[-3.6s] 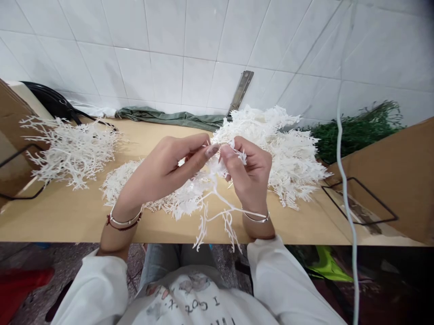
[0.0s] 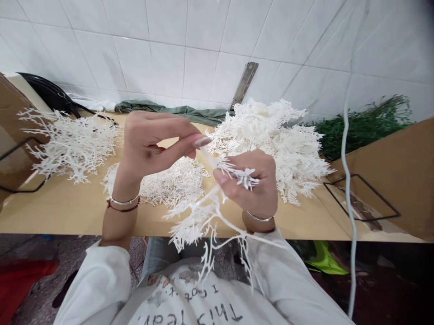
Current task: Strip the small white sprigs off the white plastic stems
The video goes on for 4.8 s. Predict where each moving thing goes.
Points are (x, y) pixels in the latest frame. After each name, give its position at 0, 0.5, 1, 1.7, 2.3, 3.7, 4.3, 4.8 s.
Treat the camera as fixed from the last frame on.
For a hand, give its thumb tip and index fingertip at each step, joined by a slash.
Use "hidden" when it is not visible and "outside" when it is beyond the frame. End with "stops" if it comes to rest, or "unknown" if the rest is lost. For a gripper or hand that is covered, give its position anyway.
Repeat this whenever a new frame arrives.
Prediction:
white branching plastic stem: (214, 200) (223, 190) (231, 182) (211, 192) (210, 214) (222, 225) (215, 209) (211, 204)
small white sprig: (205, 150) (146, 106) hidden hidden hidden hidden hidden hidden
small white sprig: hidden hidden hidden hidden (207, 172) (141, 101) (174, 136) (171, 137)
left hand: (206, 138)/(200, 152) (164, 103)/(192, 117) (174, 156)/(174, 154) (217, 156)/(197, 169) (205, 158)/(185, 172) (157, 116)/(153, 138) (180, 133)/(174, 151) (179, 130)/(170, 152)

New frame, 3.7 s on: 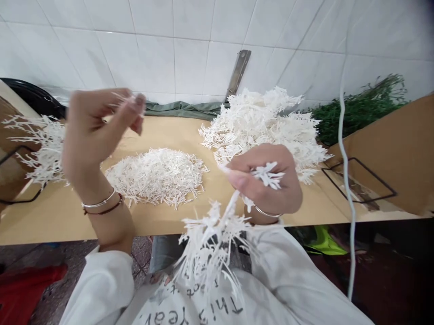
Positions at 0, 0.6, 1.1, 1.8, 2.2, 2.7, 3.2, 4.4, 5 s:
white branching plastic stem: (224, 221) (215, 205) (211, 201) (209, 193) (220, 194) (224, 199) (222, 209) (217, 201) (221, 206)
small white sprig: (129, 98) (168, 134) (166, 134) hidden hidden hidden hidden hidden hidden
left hand: (148, 114)/(146, 137) (174, 130)/(170, 149) (174, 127)/(167, 150) (179, 129)/(175, 131) (255, 207)/(255, 176) (227, 171)/(240, 176) (210, 163)/(234, 169) (239, 183)/(219, 151) (224, 166)/(209, 185)
right hand: (228, 175)/(270, 195) (226, 170)/(261, 189) (221, 171)/(254, 190) (211, 173)/(239, 186) (206, 189)/(224, 191) (204, 199)/(216, 178) (237, 198)/(237, 177) (236, 173)/(243, 177) (243, 165)/(243, 179)

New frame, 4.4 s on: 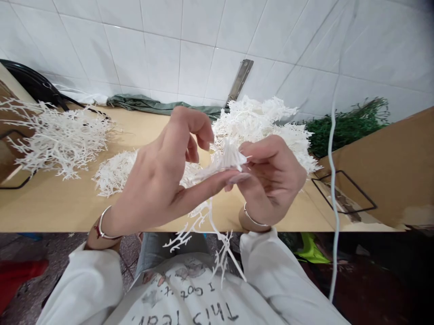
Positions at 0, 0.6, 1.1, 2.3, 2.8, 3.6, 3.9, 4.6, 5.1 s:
white branching plastic stem: (212, 194) (214, 199) (215, 205) (221, 193) (229, 209) (270, 215) (266, 199) (229, 217) (230, 213)
left hand: (233, 179)/(218, 146) (221, 161)/(205, 179) (217, 159)/(227, 153) (208, 151)/(209, 154) (209, 135)/(226, 142) (175, 156)/(174, 157) (177, 145)/(177, 133) (234, 174)/(210, 178) (218, 176)/(210, 179)
right hand: (232, 168)/(238, 173) (239, 161)/(237, 175) (213, 173)/(222, 183) (217, 157)/(228, 175) (213, 172)/(230, 192) (274, 182)/(299, 205) (268, 172)/(293, 193) (226, 187)/(253, 205) (229, 182)/(251, 200)

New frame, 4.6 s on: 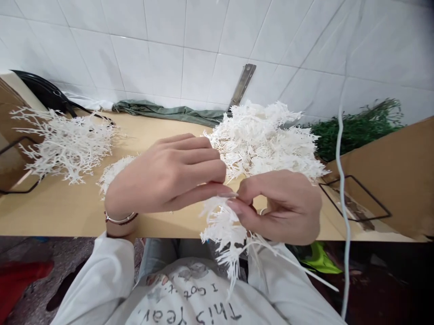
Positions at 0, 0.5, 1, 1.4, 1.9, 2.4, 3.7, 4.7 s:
white branching plastic stem: (231, 230) (232, 226) (238, 233) (253, 244) (221, 234) (210, 242) (209, 274) (208, 259)
left hand: (235, 187)/(211, 189) (220, 188)/(211, 190) (215, 174)/(222, 183) unknown
right hand: (228, 198)/(255, 219) (231, 194)/(253, 214) (229, 202)/(262, 216) (251, 216)/(284, 242) (221, 203)/(248, 225) (201, 216)/(218, 225) (199, 255)/(215, 268) (217, 224)/(215, 238)

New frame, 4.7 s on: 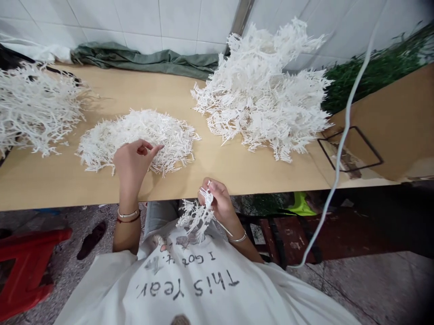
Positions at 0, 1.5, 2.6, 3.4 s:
white branching plastic stem: (200, 214) (201, 205) (199, 210) (202, 224)
left hand: (161, 146)/(151, 151) (196, 204)/(197, 189) (194, 203)/(198, 212) (191, 213)/(178, 233)
right hand: (208, 182)/(207, 195) (192, 188)/(205, 200) (188, 191)/(203, 203) (198, 199)/(216, 216)

